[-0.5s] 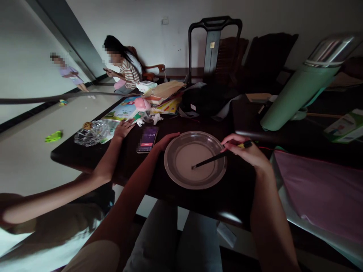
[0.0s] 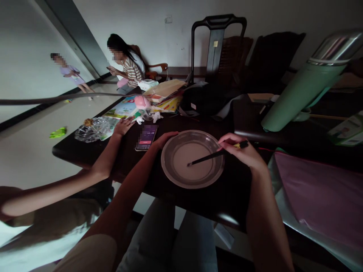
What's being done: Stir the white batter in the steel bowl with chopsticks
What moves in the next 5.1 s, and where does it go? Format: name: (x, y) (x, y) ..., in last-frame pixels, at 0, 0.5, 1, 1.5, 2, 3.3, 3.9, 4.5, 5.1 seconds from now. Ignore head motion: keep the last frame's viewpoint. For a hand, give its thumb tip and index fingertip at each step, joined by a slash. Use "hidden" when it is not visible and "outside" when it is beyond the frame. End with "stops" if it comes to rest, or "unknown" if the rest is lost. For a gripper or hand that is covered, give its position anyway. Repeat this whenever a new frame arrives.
black chopsticks with gold band: (218, 154) (221, 154) (222, 153) (224, 154) (226, 153) (220, 147) (223, 147) (222, 154) (221, 150)
right hand: (220, 144)/(218, 144) (222, 143)/(221, 144) (223, 142)/(222, 143) (225, 141)/(224, 143) (227, 140)/(225, 140) (222, 138)/(218, 137) (228, 135)/(224, 134) (225, 142)/(223, 142) (224, 143)/(221, 143)

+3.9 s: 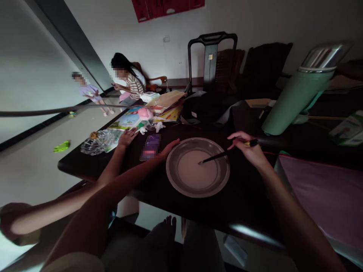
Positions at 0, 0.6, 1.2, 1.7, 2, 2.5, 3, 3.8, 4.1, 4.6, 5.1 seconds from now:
black chopsticks with gold band: (227, 153) (227, 159) (226, 155) (231, 155) (225, 157) (231, 156) (233, 158) (233, 159) (233, 156) (233, 161) (228, 162)
left hand: (136, 136)/(142, 130) (136, 137)/(138, 127) (136, 138)/(139, 129) (136, 137)/(141, 128) (141, 135)/(145, 128) (179, 140)/(183, 145) stops
right hand: (231, 141)/(227, 139) (229, 147)/(227, 148) (228, 148)/(225, 148) (232, 145)/(230, 146) (227, 148)/(225, 148) (231, 147)/(230, 147) (233, 145)/(231, 146) (232, 146)/(230, 146) (233, 146)/(231, 146) (231, 147)/(229, 147) (228, 149)/(227, 150)

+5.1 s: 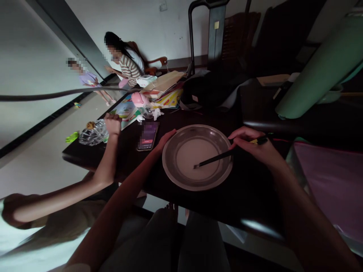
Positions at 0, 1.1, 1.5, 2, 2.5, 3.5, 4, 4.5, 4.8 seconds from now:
black chopsticks with gold band: (230, 153) (233, 148) (234, 147) (236, 150) (234, 151) (233, 146) (238, 146) (238, 150) (231, 145)
right hand: (232, 138)/(230, 139) (234, 137)/(233, 137) (236, 135)/(234, 135) (237, 135)/(235, 135) (235, 136)/(233, 136) (236, 134)/(235, 135) (237, 133)/(237, 133) (238, 134)/(236, 135) (234, 136)/(231, 136)

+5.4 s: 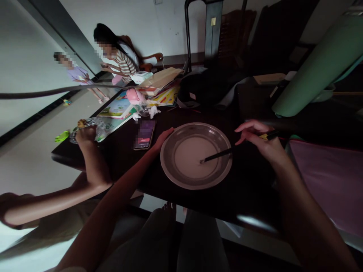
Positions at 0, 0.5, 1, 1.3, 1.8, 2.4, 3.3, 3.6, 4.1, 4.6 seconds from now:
black chopsticks with gold band: (238, 149) (233, 149) (229, 151) (230, 145) (234, 146) (230, 150) (231, 149) (233, 145) (234, 148) (229, 151)
right hand: (239, 132)/(235, 133) (234, 135)/(231, 136) (230, 137)/(228, 138) (232, 135)/(230, 134) (234, 134)/(232, 134) (231, 136)/(229, 137) (232, 136)/(230, 136) (234, 134)/(231, 134) (233, 135)/(231, 135) (230, 137)/(228, 138)

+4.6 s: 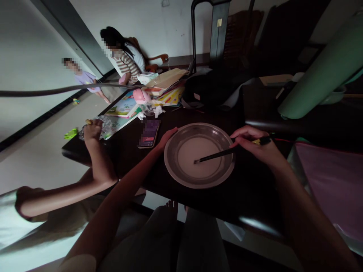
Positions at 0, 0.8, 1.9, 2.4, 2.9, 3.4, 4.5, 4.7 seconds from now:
black chopsticks with gold band: (232, 151) (231, 150) (234, 147) (240, 145) (239, 149) (231, 150) (238, 145) (229, 150)
left hand: (178, 127)/(186, 129) (178, 127)/(186, 129) (174, 128)/(176, 131) (174, 125)/(179, 126) (177, 127)/(183, 132) stops
right hand: (234, 138)/(232, 138) (234, 137)/(231, 137) (235, 136)/(233, 136) (242, 132)/(239, 133) (239, 134)/(236, 135) (234, 138)/(232, 139) (239, 133)/(237, 133) (231, 139)/(229, 139)

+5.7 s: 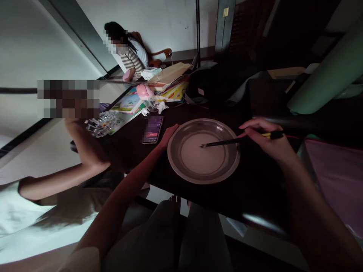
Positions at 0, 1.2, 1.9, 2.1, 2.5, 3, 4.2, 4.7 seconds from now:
black chopsticks with gold band: (241, 141) (232, 146) (232, 148) (240, 146) (241, 146) (233, 150) (234, 147) (244, 141)
right hand: (242, 129)/(240, 131) (234, 136)/(232, 137) (235, 137)/(234, 138) (239, 134)/(236, 134) (240, 134)/(237, 134) (235, 138)/(234, 139) (237, 137)/(235, 137) (244, 129)/(243, 129)

